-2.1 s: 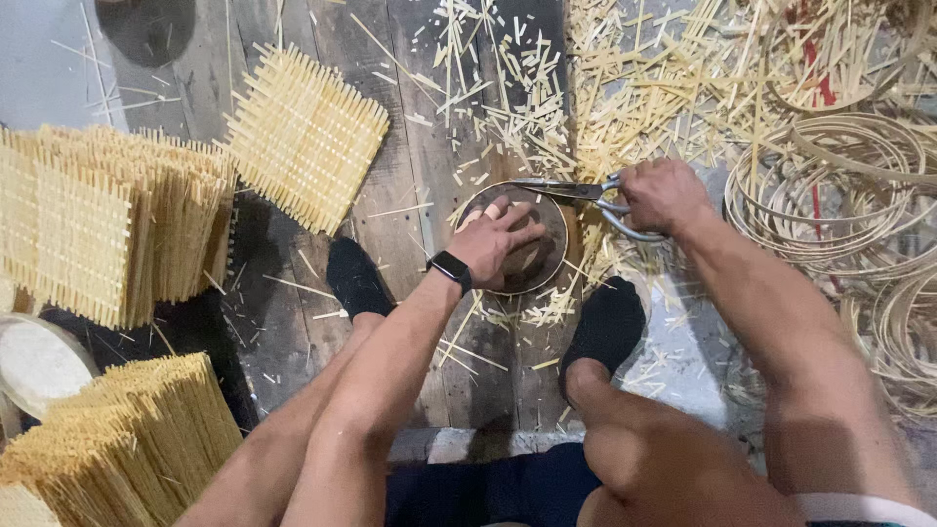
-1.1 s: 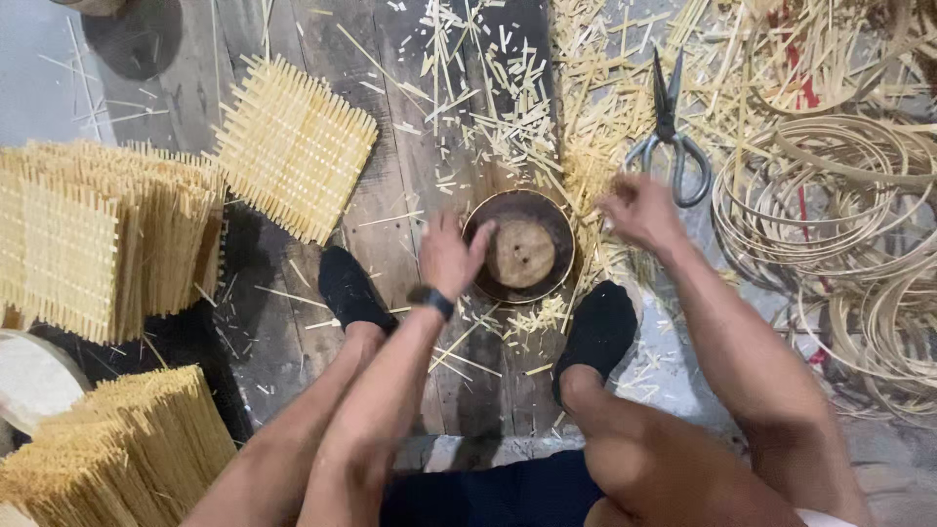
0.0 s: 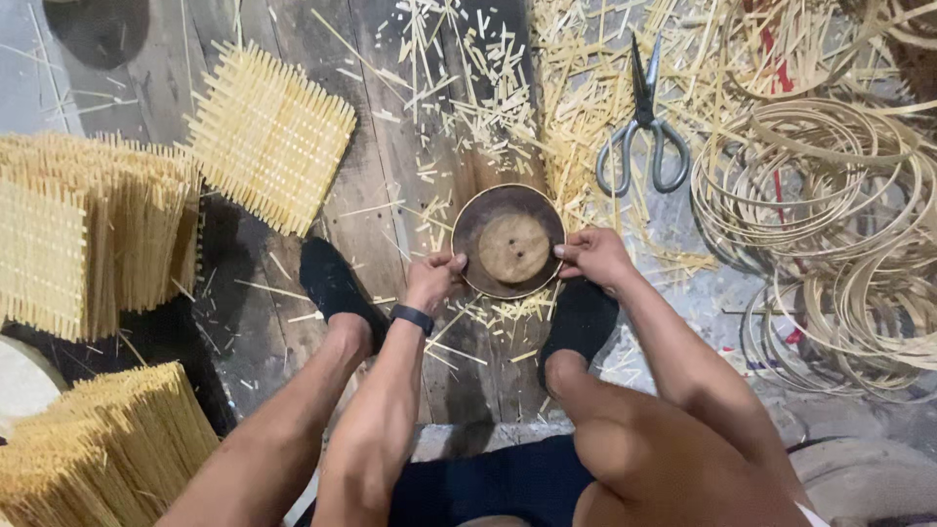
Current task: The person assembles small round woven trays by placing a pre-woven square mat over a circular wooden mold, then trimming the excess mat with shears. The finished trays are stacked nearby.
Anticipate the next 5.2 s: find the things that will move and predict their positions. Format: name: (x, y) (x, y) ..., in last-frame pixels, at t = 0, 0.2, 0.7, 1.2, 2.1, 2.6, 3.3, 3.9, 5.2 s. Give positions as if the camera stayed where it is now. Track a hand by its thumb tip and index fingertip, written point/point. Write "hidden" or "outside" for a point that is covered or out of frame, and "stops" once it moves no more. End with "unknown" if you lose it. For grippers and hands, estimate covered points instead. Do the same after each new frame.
round wooden mold: (509, 242) (508, 237) (510, 219) (519, 223) (521, 220) (525, 219) (547, 211) (607, 226) (479, 211)
round woven bamboo tray: (509, 242) (508, 237) (510, 219) (519, 223) (514, 220) (515, 225) (531, 213) (492, 236) hidden
woven bamboo mat: (271, 138) (271, 138) (271, 138) (271, 138) (271, 138) (271, 138) (271, 138) (271, 138) (262, 121)
left hand: (463, 256)/(464, 258) (461, 251)/(461, 252) (485, 259)/(488, 265) (488, 197)/(482, 159) (469, 205)/(476, 215) (476, 204)/(475, 194) (506, 194)/(509, 183) (444, 222)/(435, 226) (298, 166)/(288, 156)
right hand: (556, 247)/(559, 251) (556, 244)/(561, 249) (551, 242)/(555, 245) (565, 244)/(568, 243) (512, 252)/(538, 177) (513, 244)/(556, 196) (528, 230)/(580, 198) (617, 231)/(636, 202) (540, 230)/(535, 235)

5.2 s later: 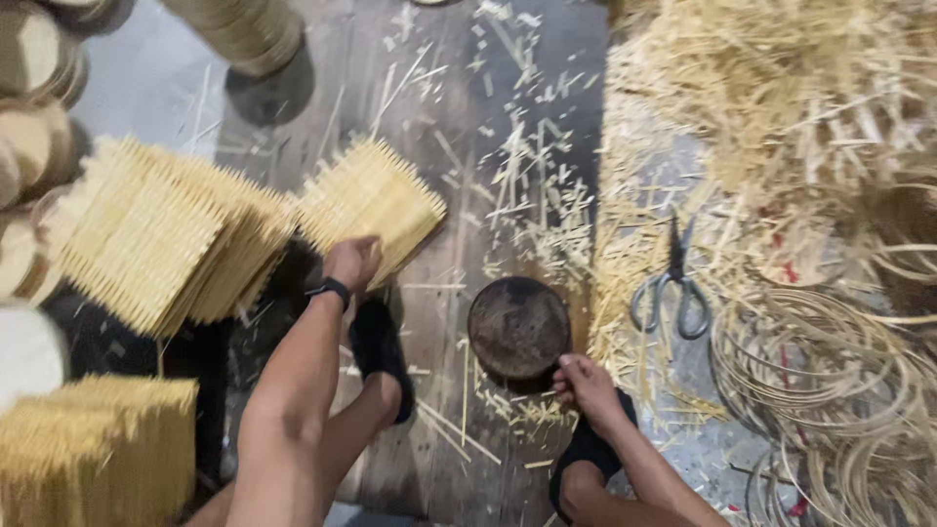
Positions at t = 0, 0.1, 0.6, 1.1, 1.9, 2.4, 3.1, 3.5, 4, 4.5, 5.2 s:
woven bamboo mat: (372, 209) (374, 204) (516, 326) (521, 324) (532, 327) stops
thin bamboo hoop: hidden hidden hidden hidden hidden (617, 443) (572, 352) (557, 361) (535, 331) stops
left hand: (379, 250)/(372, 240) (359, 223)/(357, 209) (490, 389)/(492, 368) (466, 331)/(460, 326) (590, 302)/(608, 298) (552, 298)/(584, 322) (485, 270)/(498, 290) (519, 281)/(496, 303) (483, 294)/(483, 291) (482, 314)/(478, 309) (486, 319)/(485, 302)
right hand: (566, 359)/(558, 363) (563, 359)/(558, 371) (554, 344)/(560, 343) (568, 340)/(583, 331) (684, 408)/(686, 399) (580, 363)/(584, 350) (679, 280)/(648, 321) (617, 293)/(642, 329) (598, 318)/(608, 307) (583, 324)/(590, 319) (587, 321)/(593, 319)

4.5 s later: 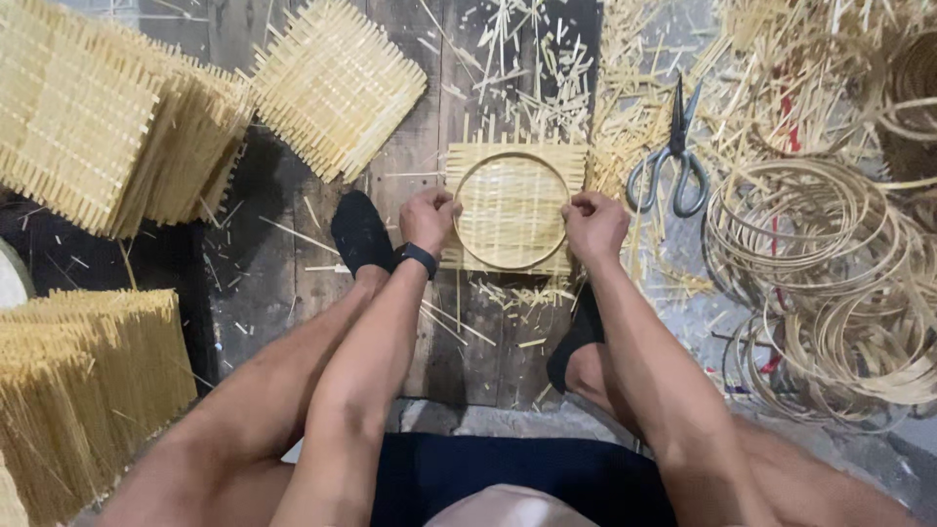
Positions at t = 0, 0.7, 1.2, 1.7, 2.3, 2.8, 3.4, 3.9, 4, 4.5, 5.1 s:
round wooden mold: hidden hidden hidden hidden hidden hidden hidden hidden hidden (536, 224) (548, 194)
woven bamboo mat: (512, 205) (512, 205) (512, 205) (512, 205) (527, 197) (519, 206) (513, 216) (538, 206) (555, 193) (537, 231) (553, 197)
thin bamboo hoop: (511, 211) (513, 216) (516, 214) (515, 218) (523, 211) (519, 210) (513, 220) (538, 205) (554, 192) hidden hidden
left hand: (457, 204)/(451, 198) (461, 208)/(459, 189) (462, 209)/(455, 200) (461, 216)/(454, 210) (509, 158)/(509, 153) (508, 150)/(508, 151) (468, 195)/(461, 192) (495, 190)/(488, 178) (525, 170)/(509, 144) (515, 289)/(529, 275) (443, 180)/(440, 165)
right hand: (567, 208)/(574, 202) (572, 203)/(578, 202) (572, 196)/(576, 200) (569, 200)/(576, 203) (484, 267)/(490, 225) (528, 148)/(528, 153) (471, 163)/(488, 169) (709, 163)/(725, 143) (825, 192)/(839, 181) (553, 243)/(570, 207) (515, 235)/(527, 182)

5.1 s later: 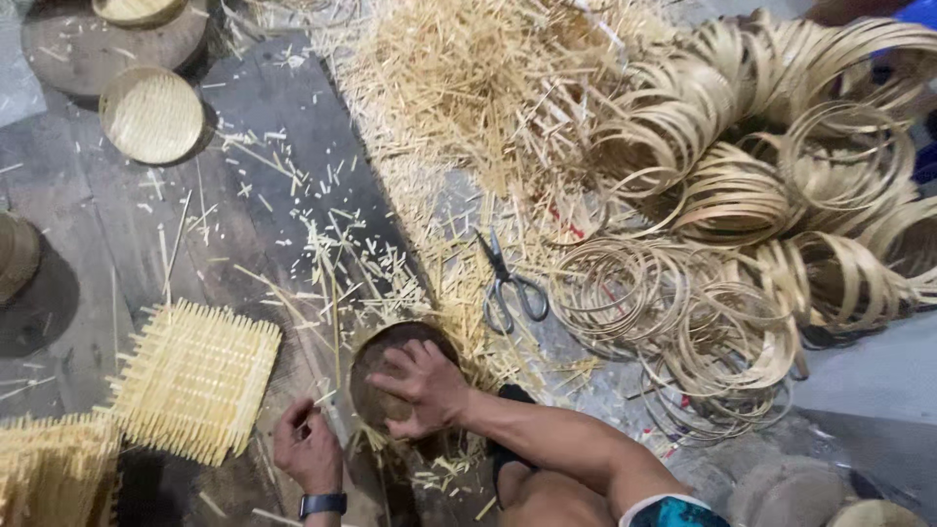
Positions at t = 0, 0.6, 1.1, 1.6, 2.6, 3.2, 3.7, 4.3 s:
metal shears: (505, 280) (491, 272) (506, 344) (486, 336) (476, 371) (465, 346) (473, 345) (451, 347)
left hand: (312, 415)/(304, 404) (440, 392)/(390, 348) (434, 387)/(384, 348) (431, 400)/(395, 351) (437, 383)/(372, 369) (434, 396)/(376, 363) (427, 422)/(394, 365) (433, 414)/(380, 366)
right hand: (397, 424)/(379, 377) (492, 310)/(513, 280) (494, 361)/(516, 353) (508, 349)/(515, 339) (484, 386)/(498, 359) (482, 353)/(497, 341) (488, 350)/(500, 335) (467, 361)/(481, 336)

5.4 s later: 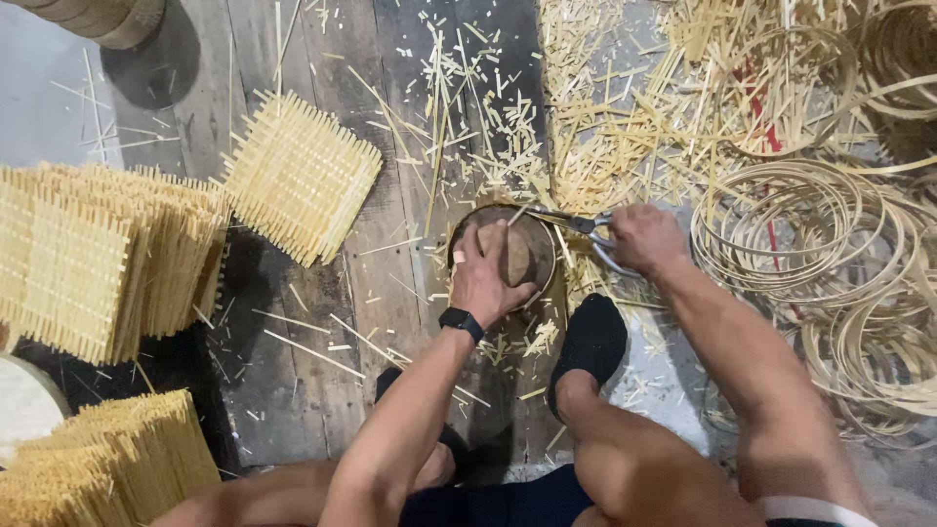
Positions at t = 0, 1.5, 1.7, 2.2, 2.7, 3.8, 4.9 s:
metal shears: (586, 227) (581, 242) (575, 240) (564, 231) (559, 223) (647, 202) (660, 183)
round wooden mold: (501, 253) (498, 260) (495, 260) (495, 256) (496, 260) (519, 270) (556, 239)
woven bamboo mat: (501, 253) (494, 257) (492, 257) (490, 254) (491, 258) (524, 274) (563, 257)
left hand: (523, 293)/(503, 219) (526, 300)/(502, 226) (529, 289)/(496, 221) (528, 285)/(514, 224) (508, 303)/(532, 244) (506, 229)/(486, 207) (516, 215)/(506, 214)
right hand: (598, 245)/(617, 230) (591, 257)/(616, 248) (583, 257)/(613, 242) (575, 249)/(606, 231) (574, 244)/(596, 226) (652, 220)/(667, 219) (606, 230)/(608, 233)

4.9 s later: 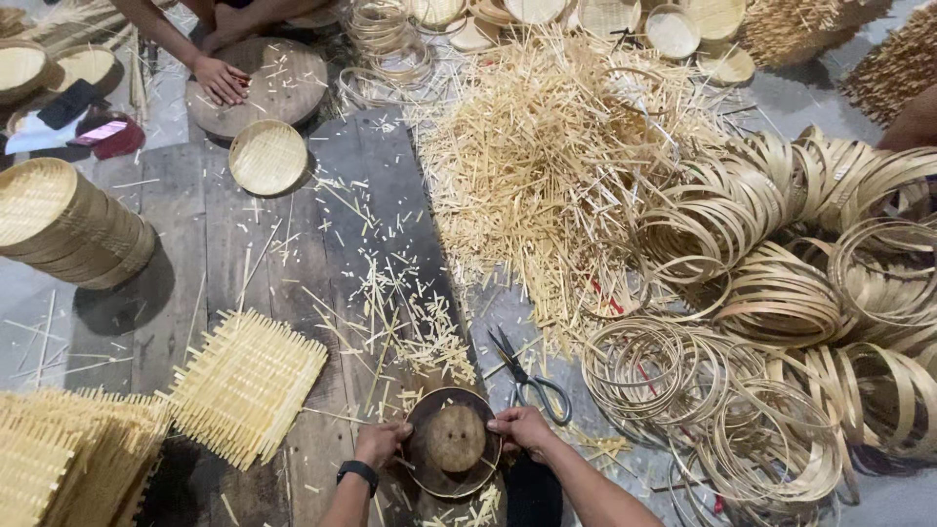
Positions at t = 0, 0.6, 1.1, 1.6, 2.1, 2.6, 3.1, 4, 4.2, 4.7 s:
round wooden mold: (451, 441) (448, 422) (445, 428) (464, 416) (486, 463) (489, 465) (485, 465) (422, 430) (421, 430) hidden
woven bamboo mat: (451, 442) (448, 427) (439, 433) (445, 410) (410, 433) (396, 392) (222, 192) (222, 192) hidden hidden
woven bamboo mat: (246, 388) (246, 388) (246, 388) (246, 388) (246, 388) (246, 388) (246, 388) (186, 399) (161, 385) (378, 416)
left hand: (414, 425)/(405, 428) (426, 456)/(430, 456) (412, 449)/(408, 446) (431, 416)/(432, 397) (376, 452)/(383, 454) (358, 400)/(356, 402) (405, 398)/(408, 409) (274, 416)/(259, 414) (252, 399)/(248, 388) (364, 456)/(335, 442)
right hand: (488, 422)/(491, 425) (491, 431)/(495, 439) (481, 418)/(499, 396) (466, 433)/(474, 410) (514, 450)/(490, 441) (514, 463)/(492, 448) (512, 450)/(490, 450) (478, 437)/(474, 454) (478, 434)/(471, 446) (455, 421)/(462, 415)

